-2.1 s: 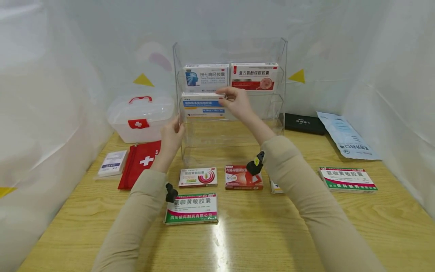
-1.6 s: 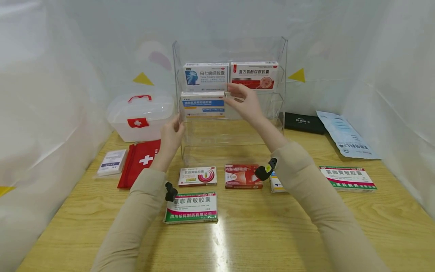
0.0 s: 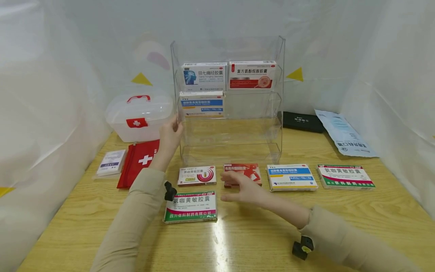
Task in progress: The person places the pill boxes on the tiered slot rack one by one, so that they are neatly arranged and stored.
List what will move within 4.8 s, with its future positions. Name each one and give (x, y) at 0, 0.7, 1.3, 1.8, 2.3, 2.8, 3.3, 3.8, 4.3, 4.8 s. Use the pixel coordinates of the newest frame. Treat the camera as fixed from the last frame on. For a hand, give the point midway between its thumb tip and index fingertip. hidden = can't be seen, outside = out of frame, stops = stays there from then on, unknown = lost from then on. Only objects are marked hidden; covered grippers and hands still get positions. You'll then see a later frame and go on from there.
green, white and magenta medicine box: (191, 207) (191, 207) (191, 207) (194, 206) (213, 201) (239, 188) (262, 164) (270, 150) (275, 141) (282, 117)
right hand: (222, 185) (211, 200) (210, 205) (213, 199) (232, 189) (260, 176) (286, 154) (294, 142) (300, 133) (306, 109)

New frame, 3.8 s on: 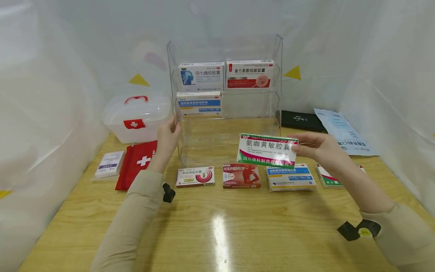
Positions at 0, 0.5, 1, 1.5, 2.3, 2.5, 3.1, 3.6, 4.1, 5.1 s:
green, white and magenta medicine box: (268, 150) (273, 141) (280, 117) (271, 93) (252, 89) (250, 89) (249, 97) (249, 101) stops
right hand: (293, 142) (298, 133) (305, 109) (294, 83) (271, 75) (270, 76) (267, 85) (269, 91) (270, 94) (280, 102)

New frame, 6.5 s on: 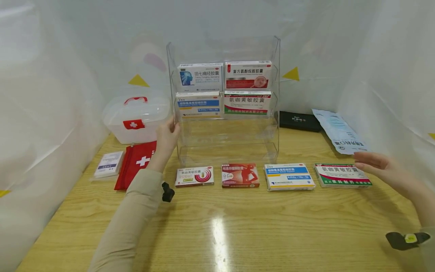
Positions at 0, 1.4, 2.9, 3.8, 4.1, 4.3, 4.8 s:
green, white and magenta medicine box: (343, 175) (342, 176) (349, 173) (332, 156) (317, 145) (301, 138) (266, 132)
right hand: (357, 161) (354, 173) (374, 170) (363, 149) (347, 138) (330, 131) (294, 123)

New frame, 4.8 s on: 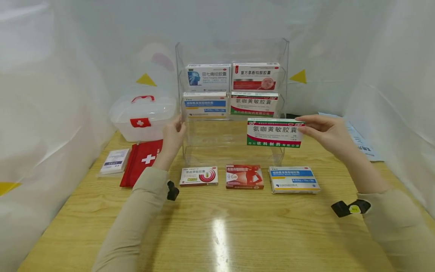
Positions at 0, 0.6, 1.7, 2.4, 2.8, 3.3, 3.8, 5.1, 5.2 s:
green, white and magenta medicine box: (275, 133) (250, 123) (223, 125) (213, 131) (210, 132) stops
right hand: (301, 125) (272, 116) (240, 116) (230, 123) (228, 125) (228, 125) (237, 124) (311, 159) (314, 163)

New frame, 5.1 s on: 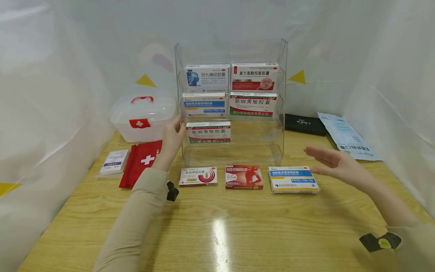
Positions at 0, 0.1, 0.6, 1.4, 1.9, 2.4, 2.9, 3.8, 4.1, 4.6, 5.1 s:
white and blue medicine box with yellow stripe: (294, 180) (294, 180) (294, 180) (293, 180) (295, 179) (296, 180) (297, 181) (298, 182) (299, 178) (299, 159) (292, 141)
right hand: (310, 159) (313, 163) (312, 172) (307, 175) (307, 177) (308, 176) (313, 171) (318, 171) (320, 167) (323, 150) (315, 131)

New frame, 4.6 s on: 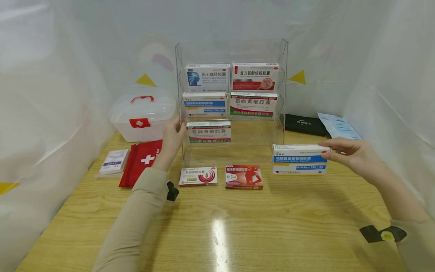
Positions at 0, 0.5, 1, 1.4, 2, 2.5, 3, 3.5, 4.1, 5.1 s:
white and blue medicine box with yellow stripe: (300, 159) (293, 141) (284, 123) (273, 114) (260, 115) (255, 123) stops
right hand: (323, 150) (316, 131) (306, 113) (293, 104) (276, 104) (270, 112) (275, 117) (275, 121) (277, 119) (277, 144)

